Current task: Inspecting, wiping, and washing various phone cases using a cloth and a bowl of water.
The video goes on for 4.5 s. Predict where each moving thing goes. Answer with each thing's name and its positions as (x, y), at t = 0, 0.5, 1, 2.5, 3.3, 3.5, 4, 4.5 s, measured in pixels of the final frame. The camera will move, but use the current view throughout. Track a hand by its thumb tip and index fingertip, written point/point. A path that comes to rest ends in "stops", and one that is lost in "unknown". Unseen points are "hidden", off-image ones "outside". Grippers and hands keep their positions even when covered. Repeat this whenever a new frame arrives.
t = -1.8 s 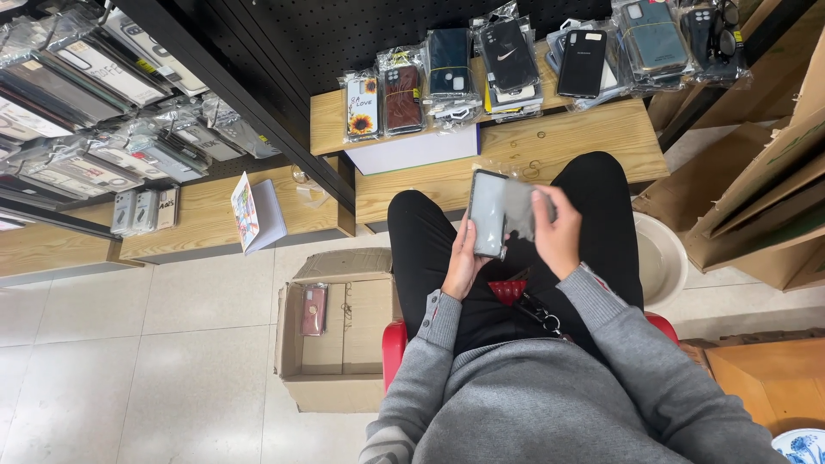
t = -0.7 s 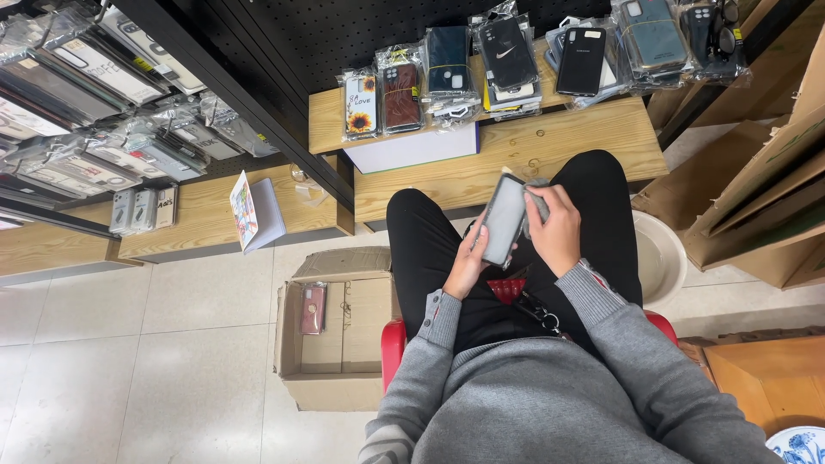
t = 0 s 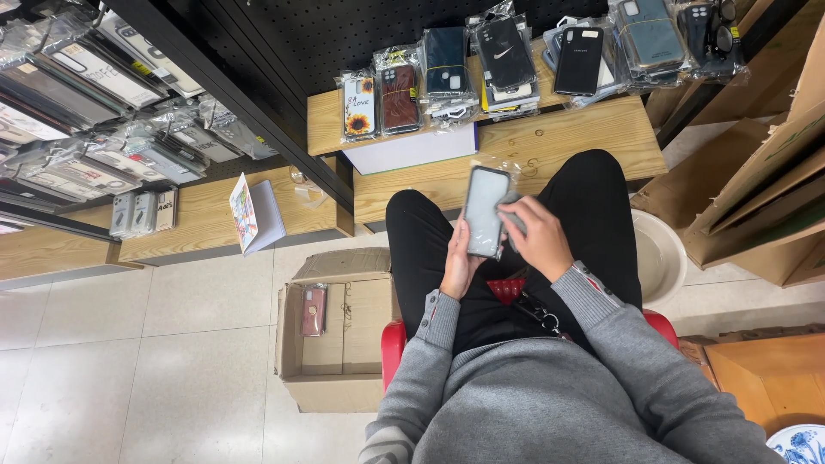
black printed phone case in plastic sleeve: (486, 211) (494, 215) (506, 228) (487, 213) (501, 221) (499, 222) (492, 215) (507, 224)
grey cleaning cloth: (513, 215) (514, 211) (525, 210) (482, 240) (529, 203) (529, 204) (509, 216) (539, 202)
left hand: (462, 220)/(466, 203) (473, 217)/(482, 204) (489, 228)/(500, 214) (453, 217)/(471, 206) (477, 220)/(493, 211) (474, 220)/(490, 210) (467, 216)/(481, 207) (483, 222)/(498, 214)
right hand: (504, 218)/(499, 210) (506, 219)/(500, 211) (513, 208)/(511, 199) (479, 250)/(476, 246) (518, 202)/(520, 196) (519, 202)/(518, 196) (500, 220)/(497, 214) (528, 194)/(529, 191)

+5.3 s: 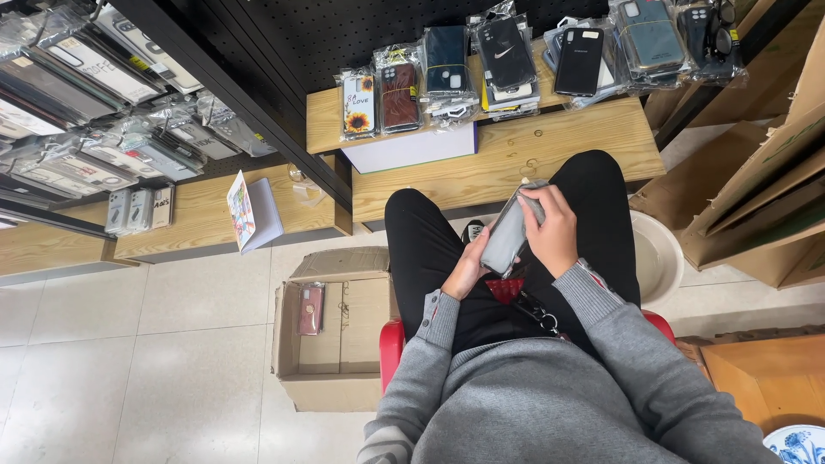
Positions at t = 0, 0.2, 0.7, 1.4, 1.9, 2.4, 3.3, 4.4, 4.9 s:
black printed phone case in plastic sleeve: (509, 229) (502, 219) (508, 228) (487, 213) (502, 223) (507, 229) (479, 210) (488, 214) (495, 209)
grey cleaning cloth: (532, 204) (498, 230) (530, 204) (506, 218) (539, 200) (539, 200) (523, 211) (497, 228) (483, 230)
left hand: (492, 224)/(505, 216) (480, 219)/(494, 213) (493, 225)/(504, 214) (460, 214)/(476, 207) (482, 222)/(496, 211) (491, 226)/(503, 214) (452, 215)/(480, 213) (456, 218)/(482, 215) (467, 221)/(487, 218)
right hand: (521, 199)/(521, 194) (493, 224)/(490, 219) (519, 199)/(520, 194) (497, 222)/(493, 215) (530, 192)/(530, 190) (526, 193)/(528, 191) (515, 203)/(514, 197) (487, 239)/(485, 225) (482, 240)/(474, 232)

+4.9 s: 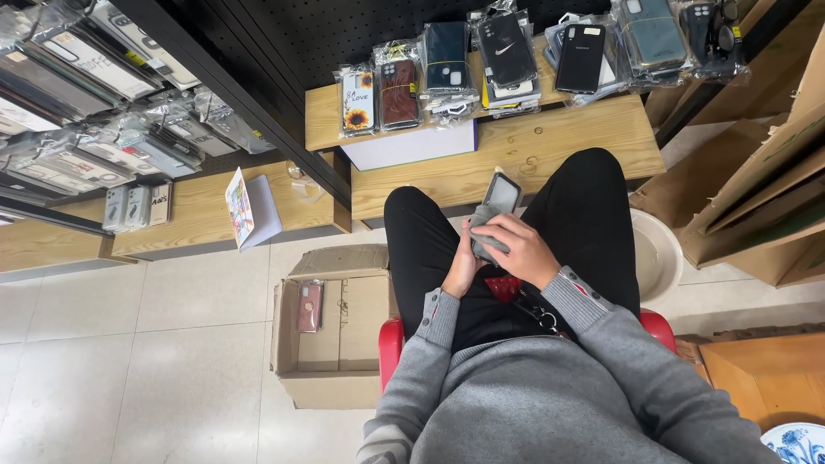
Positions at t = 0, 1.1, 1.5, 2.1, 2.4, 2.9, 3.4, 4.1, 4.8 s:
black printed phone case in plastic sleeve: (496, 208) (494, 217) (481, 209) (471, 207) (492, 214) (488, 214) (498, 223) (502, 228) (479, 204)
grey cleaning cloth: (485, 229) (525, 196) (498, 221) (488, 226) (517, 206) (506, 216) (519, 207) (522, 205) (512, 227)
left hand: (468, 220)/(489, 216) (484, 217)/(488, 212) (464, 213)/(468, 212) (455, 212)/(463, 216) (481, 211)/(487, 214) (468, 214)/(479, 212) (472, 218)/(505, 227) (484, 230)/(500, 216) (488, 229)/(466, 196)
right hand: (484, 239)/(476, 231) (515, 204)/(510, 193) (493, 233)/(485, 223) (488, 240)/(477, 232) (512, 214)/(504, 202) (501, 227)/(492, 219) (512, 212)/(505, 202) (513, 206)/(507, 195) (503, 217)/(495, 208)

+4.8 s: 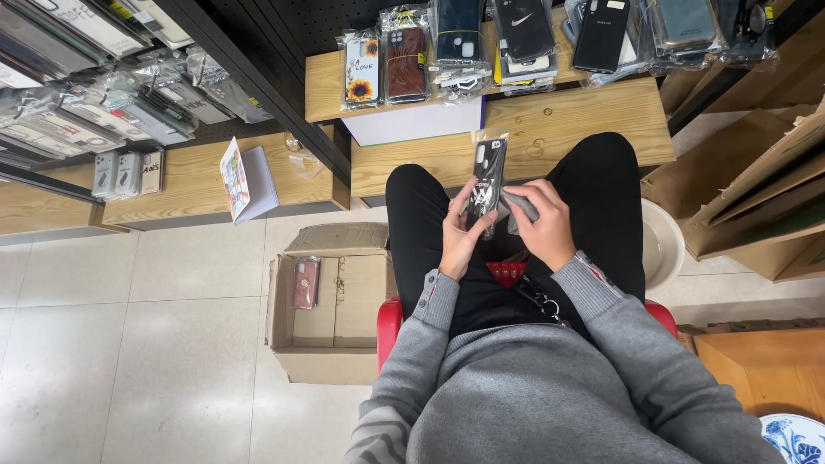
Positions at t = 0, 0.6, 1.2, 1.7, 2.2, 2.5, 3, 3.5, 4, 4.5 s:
black printed phone case in plastic sleeve: (486, 184) (474, 183) (504, 196) (504, 196) (479, 182) (503, 196) (511, 206) (513, 206) (469, 179) (429, 173)
grey cleaning cloth: (520, 210) (509, 212) (535, 182) (537, 184) (495, 208) (538, 182) (538, 183) (532, 183) (470, 195) (419, 172)
left hand: (494, 211)/(473, 175) (475, 200)/(464, 182) (500, 211)/(490, 184) (501, 211)/(491, 185) (474, 200)/(464, 179) (497, 209)/(489, 185) (509, 220)/(502, 193) (510, 221)/(507, 192) (456, 203)/(451, 176) (410, 188)/(399, 159)
right hand: (511, 199)/(504, 189) (503, 210)/(494, 200) (528, 186)/(522, 176) (528, 187)/(522, 177) (496, 219)/(486, 209) (531, 185)/(526, 174) (531, 184)/(526, 173) (524, 185)/(517, 174) (463, 195)/(453, 183) (407, 170)/(399, 163)

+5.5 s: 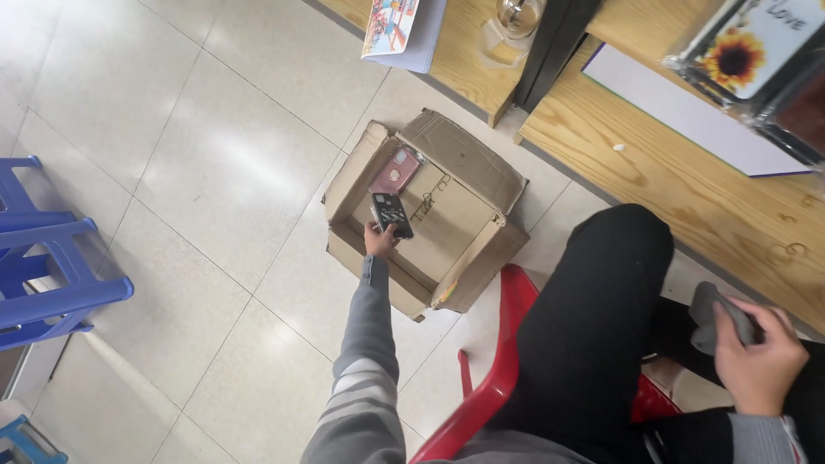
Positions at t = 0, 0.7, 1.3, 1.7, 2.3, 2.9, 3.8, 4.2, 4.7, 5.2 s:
black printed phone case in plastic sleeve: (391, 214) (400, 181) (394, 177) (397, 168) (397, 168) (397, 168) hidden hidden hidden hidden
grey cleaning cloth: (717, 320) (717, 314) (713, 315) (716, 316) (761, 338) outside (709, 389) (678, 377) (721, 395) (677, 385)
left hand: (395, 223)/(382, 224) (393, 196)/(396, 196) (407, 179)/(410, 177) (445, 175)/(453, 180) (812, 62)/(728, 22) outside outside outside outside outside
right hand: (720, 304)/(727, 299) (721, 301)/(727, 295) (716, 304)/(724, 295) (718, 304)/(725, 298) (758, 324)/(768, 317) outside (688, 392)/(700, 378) (674, 386)/(702, 384) (704, 397)/(738, 393) (673, 378)/(678, 383)

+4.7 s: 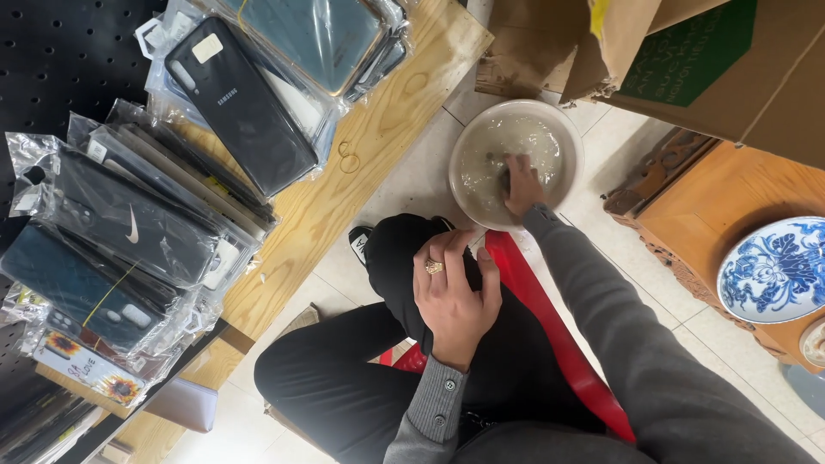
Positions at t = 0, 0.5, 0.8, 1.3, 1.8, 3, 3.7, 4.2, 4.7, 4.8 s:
grey cleaning cloth: (507, 179) (505, 201) (519, 175) (525, 165) (531, 170) (525, 165) (554, 170) (543, 184) (555, 185) (551, 184)
left hand: (477, 252)/(474, 232) (480, 251)/(477, 231) (480, 251)/(477, 231) (478, 254)/(477, 234) (478, 254)/(475, 235) (478, 259)/(477, 239) (524, 152)/(520, 150) (526, 184)/(519, 175) (527, 172)/(521, 173) (527, 174)/(522, 173)
right hand: (508, 196)/(507, 163) (495, 207)/(505, 195) (511, 178)/(509, 169) (514, 152)/(514, 171) (528, 155)/(517, 183) (506, 148)/(507, 176) (549, 148)/(533, 182) (553, 183)/(543, 154) (554, 183)/(567, 172) (549, 195)/(568, 184)

